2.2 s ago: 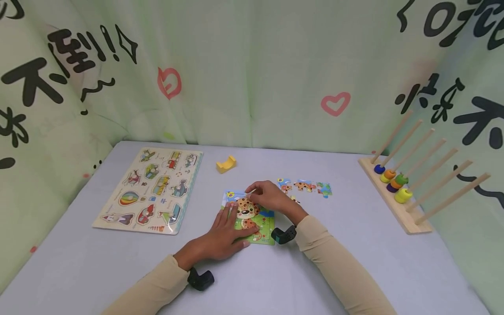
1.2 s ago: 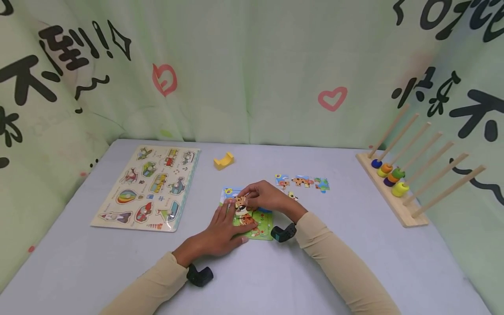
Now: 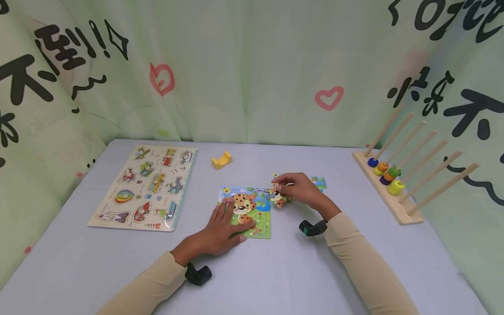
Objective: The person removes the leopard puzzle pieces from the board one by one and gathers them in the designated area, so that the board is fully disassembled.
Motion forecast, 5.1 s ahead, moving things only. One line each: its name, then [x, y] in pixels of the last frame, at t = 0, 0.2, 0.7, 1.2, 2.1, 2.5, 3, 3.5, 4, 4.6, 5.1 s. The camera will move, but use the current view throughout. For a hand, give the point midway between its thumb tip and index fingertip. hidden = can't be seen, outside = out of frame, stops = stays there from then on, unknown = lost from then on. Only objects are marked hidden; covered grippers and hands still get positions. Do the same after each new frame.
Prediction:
leopard face puzzle piece: [277, 197] [284, 197] [301, 199] stops
blue and green puzzle piece: [263, 207] [263, 207] [263, 207] [263, 207] [263, 207] [263, 207] [263, 207] [262, 209] [262, 209] [265, 206] [289, 200]
right hand: [280, 185] [289, 185] [306, 187] [308, 188] [288, 186] [270, 192] [261, 197] [259, 201] [259, 203] [267, 195] [290, 190]

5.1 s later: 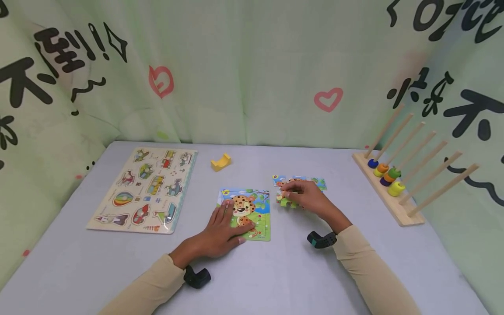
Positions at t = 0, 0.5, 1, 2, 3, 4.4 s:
blue and green puzzle piece: [289, 201] [308, 200] [320, 201] stops
right hand: [289, 191] [310, 191] [320, 192] [317, 183] [262, 195] [230, 202]

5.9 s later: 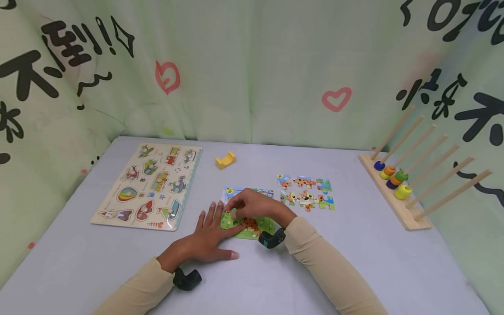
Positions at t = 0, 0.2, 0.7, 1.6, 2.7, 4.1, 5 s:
green grass corner puzzle piece: [230, 220] [231, 220] [241, 210] [270, 207] [290, 216] hidden [288, 215]
right hand: [238, 212] [238, 211] [248, 198] [275, 197] [295, 205] [255, 204] [248, 211]

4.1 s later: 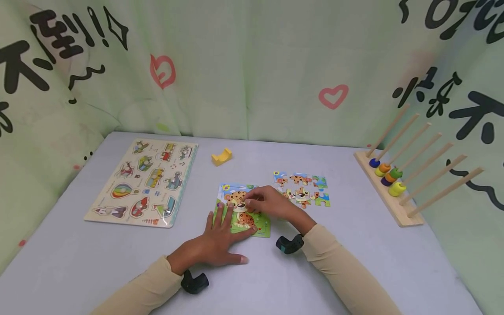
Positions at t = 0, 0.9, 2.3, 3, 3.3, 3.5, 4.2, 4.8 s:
leopard body puzzle piece: [244, 220] [244, 220] [247, 207] [279, 201] [291, 206] [297, 210] [306, 214] [312, 213]
right hand: [252, 201] [245, 208] [253, 197] [283, 194] [292, 198] [297, 202] [308, 207] [306, 197]

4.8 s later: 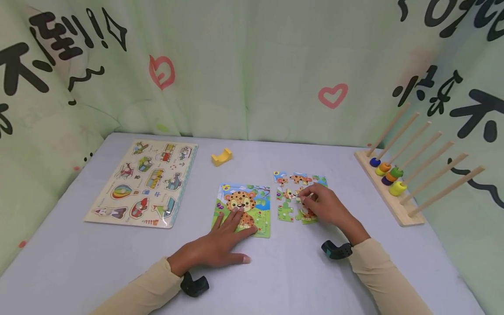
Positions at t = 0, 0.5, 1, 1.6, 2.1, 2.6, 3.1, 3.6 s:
leopard tail corner puzzle piece: [262, 226] [262, 226] [262, 226] [262, 226] [259, 223] [260, 223] [278, 214] [307, 214]
right hand: [306, 197] [278, 200] [262, 203] [262, 205] [263, 207] [261, 214] [277, 205] [306, 204]

